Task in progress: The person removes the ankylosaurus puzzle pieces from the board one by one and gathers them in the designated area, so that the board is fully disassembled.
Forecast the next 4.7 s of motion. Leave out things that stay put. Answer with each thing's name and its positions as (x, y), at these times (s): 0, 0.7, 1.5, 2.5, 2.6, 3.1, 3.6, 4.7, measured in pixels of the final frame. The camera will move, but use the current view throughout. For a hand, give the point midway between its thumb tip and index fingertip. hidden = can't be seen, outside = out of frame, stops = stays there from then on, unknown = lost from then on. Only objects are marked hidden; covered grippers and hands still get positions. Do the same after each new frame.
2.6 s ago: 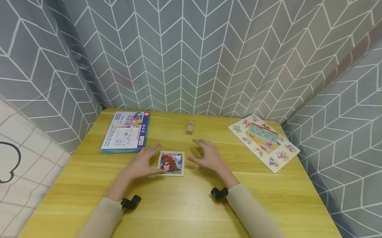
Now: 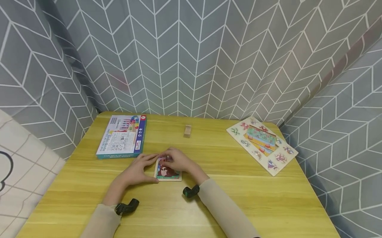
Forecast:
purple and red corner puzzle piece: (162, 161) (179, 156) (187, 159) hidden hidden hidden hidden hidden
right hand: (158, 161) (177, 154) (185, 158) (174, 151) (171, 152) (164, 159) (163, 161) (163, 163)

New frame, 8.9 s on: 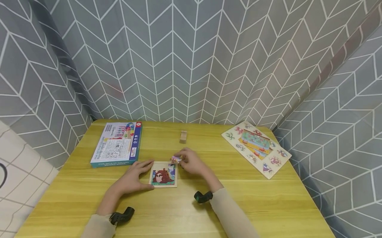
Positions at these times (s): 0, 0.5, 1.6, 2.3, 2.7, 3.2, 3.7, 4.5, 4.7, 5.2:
lilac and red edge puzzle piece: (176, 159) (194, 162) stops
right hand: (175, 160) (194, 162) (192, 164) (181, 156) (168, 163) (167, 170) (166, 170) (169, 165) stops

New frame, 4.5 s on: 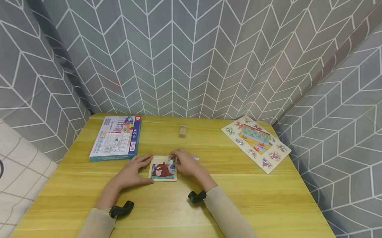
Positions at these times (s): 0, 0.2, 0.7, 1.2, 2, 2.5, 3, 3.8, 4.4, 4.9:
blue and white corner puzzle piece: (171, 161) (171, 161) (171, 162) (171, 162) (171, 161) (172, 159) (202, 159) stops
right hand: (169, 160) (169, 160) (169, 161) (169, 160) (169, 161) (172, 157) (200, 158) (202, 158) (175, 156) (155, 168)

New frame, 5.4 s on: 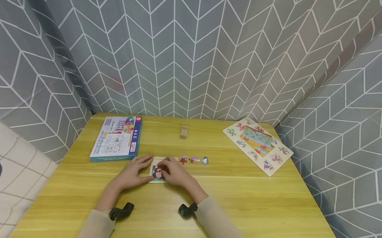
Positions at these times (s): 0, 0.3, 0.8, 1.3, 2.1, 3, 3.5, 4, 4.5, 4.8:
blue and brown dinosaur face puzzle piece: (156, 169) (156, 168) (156, 168) (156, 169) (167, 161) (183, 170) (183, 170) (182, 170) hidden hidden
right hand: (157, 169) (157, 169) (155, 169) (155, 169) (166, 162) (182, 171) (182, 171) (182, 165) (167, 159) (163, 162)

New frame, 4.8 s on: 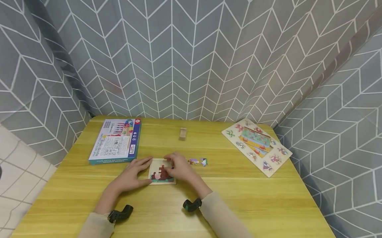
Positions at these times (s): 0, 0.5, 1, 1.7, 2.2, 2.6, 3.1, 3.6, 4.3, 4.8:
dark red center puzzle piece: (162, 171) (162, 171) (163, 170) (163, 170) (163, 170) (163, 170) (164, 170) (166, 167) (193, 168) (193, 171)
right hand: (162, 164) (161, 169) (161, 169) (161, 170) (162, 169) (161, 169) (160, 170) (163, 167) (193, 168) (193, 171)

